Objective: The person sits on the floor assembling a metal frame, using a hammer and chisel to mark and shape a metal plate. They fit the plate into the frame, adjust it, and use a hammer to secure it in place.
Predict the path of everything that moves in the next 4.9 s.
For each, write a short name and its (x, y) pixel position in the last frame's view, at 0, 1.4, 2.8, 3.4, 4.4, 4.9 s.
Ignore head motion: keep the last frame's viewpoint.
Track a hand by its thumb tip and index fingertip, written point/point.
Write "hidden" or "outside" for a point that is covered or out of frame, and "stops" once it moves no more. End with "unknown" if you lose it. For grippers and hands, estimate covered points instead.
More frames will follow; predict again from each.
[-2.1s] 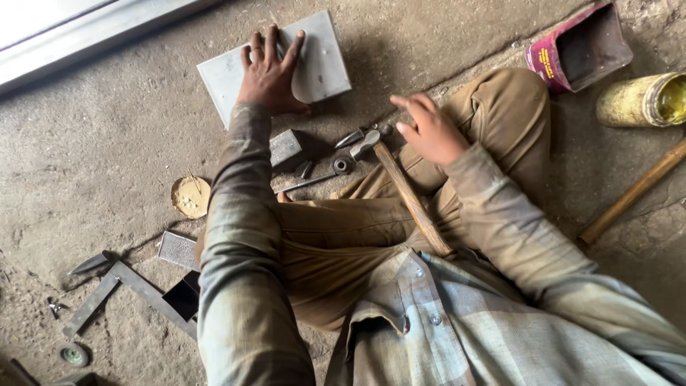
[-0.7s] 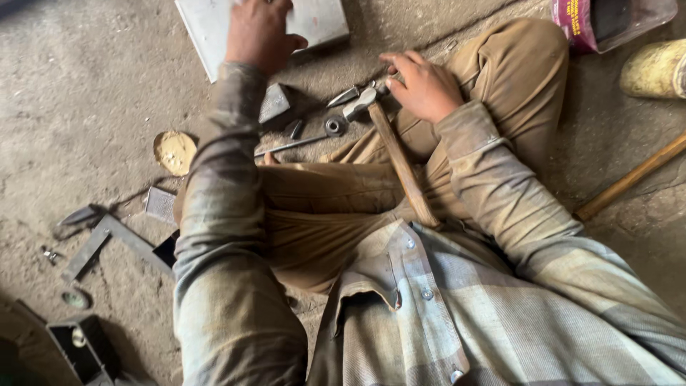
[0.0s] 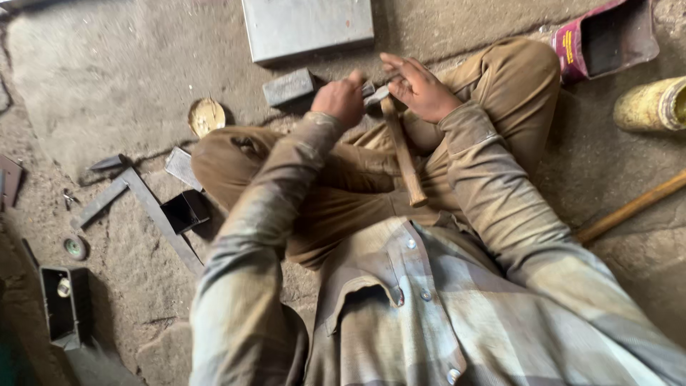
long thin steel punch: (364, 87) (361, 6) outside outside outside outside
ball-peen hammer with dark brown handle: (399, 146) (399, 146) (399, 146) (399, 146) (434, 6) outside
left hand: (352, 90)/(358, 85) (371, 34)/(375, 30) outside outside outside outside
right hand: (388, 87)/(384, 59) (426, 119)/(416, 128) (402, 128)/(399, 121) (402, 127)/(399, 121) (427, 69)/outside (431, 18)/outside

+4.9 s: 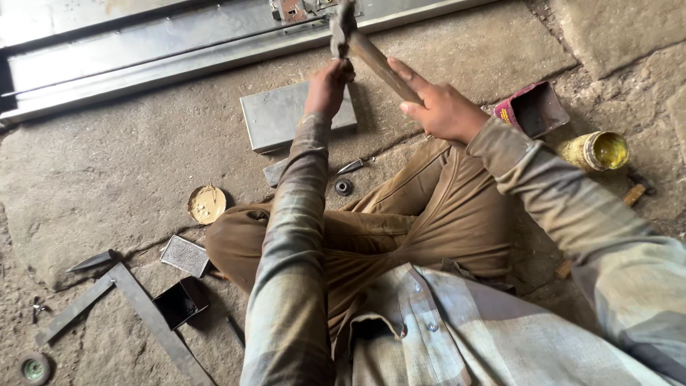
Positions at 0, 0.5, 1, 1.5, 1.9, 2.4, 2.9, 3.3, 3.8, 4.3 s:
folded sheet metal plate: (297, 115) (297, 115) (297, 115) (297, 115) (297, 115) (297, 115) (297, 115) (297, 112) (265, 73) (288, 107)
long thin steel punch: (345, 69) (338, 75) (351, 75) (335, 74) (341, 76) (342, 81) hidden hidden hidden (215, 105)
ball-peen hammer with dark brown handle: (386, 73) (401, 57) (408, 100) (406, 84) (419, 63) (378, 84) (403, 190) (405, 203) stops
left hand: (348, 70)/(349, 68) (342, 75)/(341, 67) (346, 81)/(351, 74) (342, 69)/(328, 70) (347, 78)/(342, 75) (344, 82)/(341, 79) (294, 46)/(296, 36) (324, 151)/(327, 103) (257, 49)/(216, 44) (236, 103)/(206, 95)
right hand: (407, 110)/(397, 58) (413, 93)/(410, 34) (424, 138)/(422, 88) (423, 130)/(425, 76) (419, 108)/(436, 45) (404, 124)/(392, 76) (402, 198)/(402, 173) (415, 192)/(407, 174) (357, 157)/(356, 116) (327, 120)/(333, 114)

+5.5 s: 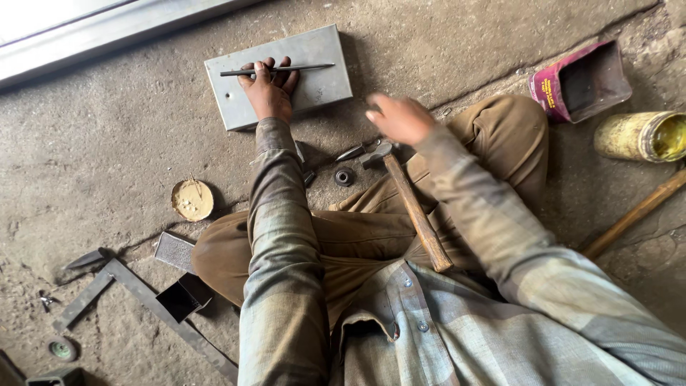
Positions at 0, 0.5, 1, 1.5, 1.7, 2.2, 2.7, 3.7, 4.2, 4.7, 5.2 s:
long thin steel punch: (277, 70) (275, 64) (342, 14) (335, 32) (333, 24) (343, 14) (327, 37) (329, 38) (323, 44) (317, 40) (330, 36)
ball-peen hammer with dark brown handle: (412, 206) (408, 207) (431, 140) (424, 96) (485, 67) (446, 73) (483, 50) (394, 49) (406, 57) (435, 63) (457, 70)
left hand: (256, 64)/(255, 63) (258, 53)/(251, 51) (347, 13)/(345, 8) (344, 23)/(337, 16) (343, 20)/(341, 15) (353, 2)/outside (339, 26)/(335, 22) (341, 33)/(340, 18) (334, 32)/(337, 24) (330, 27)/(323, 26) (343, 31)/(341, 22)
right hand: (370, 113)/(373, 100) (401, 203)/(410, 151) (432, 176)/(433, 132) (434, 137)/(450, 61) (469, 109)/(502, 29) (445, 127)/(467, 59) (460, 90)/(495, 12) (414, 84)/(390, 18) (425, 110)/(421, 40) (445, 128)/(456, 52) (461, 121)/(493, 92)

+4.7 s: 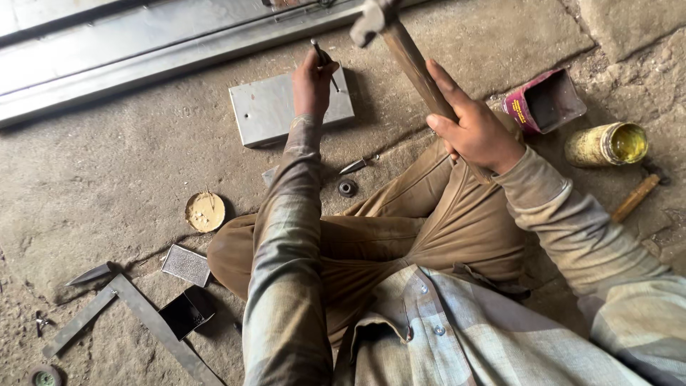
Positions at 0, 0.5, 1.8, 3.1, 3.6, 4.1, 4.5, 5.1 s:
folded sheet metal plate: (289, 105) (289, 105) (293, 90) (230, 125) (235, 136) (239, 139) (235, 134) (234, 141)
long thin steel punch: (325, 65) (335, 64) hidden (354, 191) stops
ball-peen hammer with dark brown handle: (420, 77) (437, 78) (513, 262) hidden hidden hidden hidden hidden
ball-peen hammer with long yellowish handle: (632, 200) (632, 200) (615, 231) (390, 83) (288, 119) (277, 112) (279, 104) (283, 137)
left hand: (333, 64)/(328, 63) (343, 68)/(342, 61) (298, 122)/(288, 55) (202, 131)/(196, 128) (207, 125)/(198, 126) (209, 123)/(205, 130) (215, 128)/(200, 136) (219, 144)/(196, 148)
right hand: (433, 124)/(435, 61) (445, 115)/(465, 79) (597, 221)/(598, 223) (365, 120)/(369, 109) (328, 142)/(319, 112) (305, 123)/(289, 95) (304, 117)/(293, 86) (316, 162)/(301, 130)

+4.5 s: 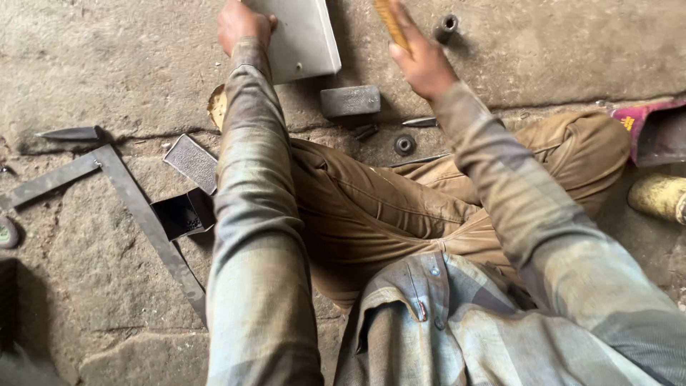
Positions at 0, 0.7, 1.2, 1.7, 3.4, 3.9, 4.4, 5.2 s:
folded sheet metal plate: (298, 34) (289, 43) (319, 32) (328, 19) hidden hidden (295, 55) (301, 49)
ball-peen hammer with long yellowish handle: (390, 24) (377, 77) (567, 46) (536, 59) (377, 30) (373, 21) (359, 48) (407, 46)
left hand: (271, 14)/(248, 16) (267, 37)/(236, 31) outside (292, 22)/(277, 30) unknown
right hand: (397, 50)/(401, 3) (387, 111)/(390, 66) (493, 66)/(507, 50) (468, 64)/(476, 61) (383, 45)/(375, 3) (369, 18)/(371, 20) (393, 72)/(378, 33) outside/(367, 9)

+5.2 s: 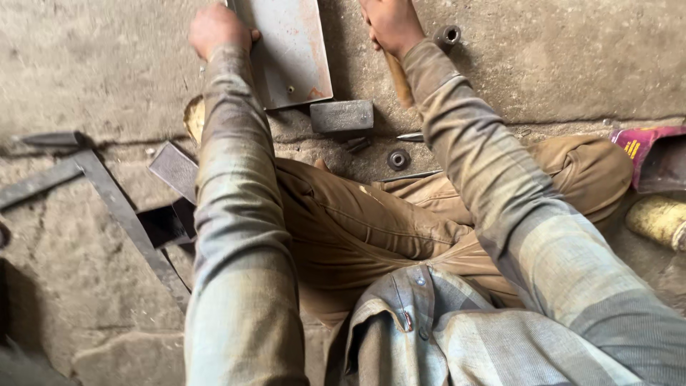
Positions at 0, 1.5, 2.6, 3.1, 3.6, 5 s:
folded sheet metal plate: (287, 48) (353, 28) (320, 28) outside outside (575, 202)
ball-peen hammer with long yellowish handle: (392, 59) (535, 105) (465, 101) (593, 123) (564, 94) (531, 327)
left hand: (259, 36)/(223, 28) (355, 5)/outside (338, 9)/outside outside outside (571, 105)/(554, 98)
right hand: outside/(354, 12) (485, 117)/(509, 81) (451, 106)/(469, 59) (541, 142)/(601, 86) (514, 118)/(571, 66) (573, 245)/(582, 222)

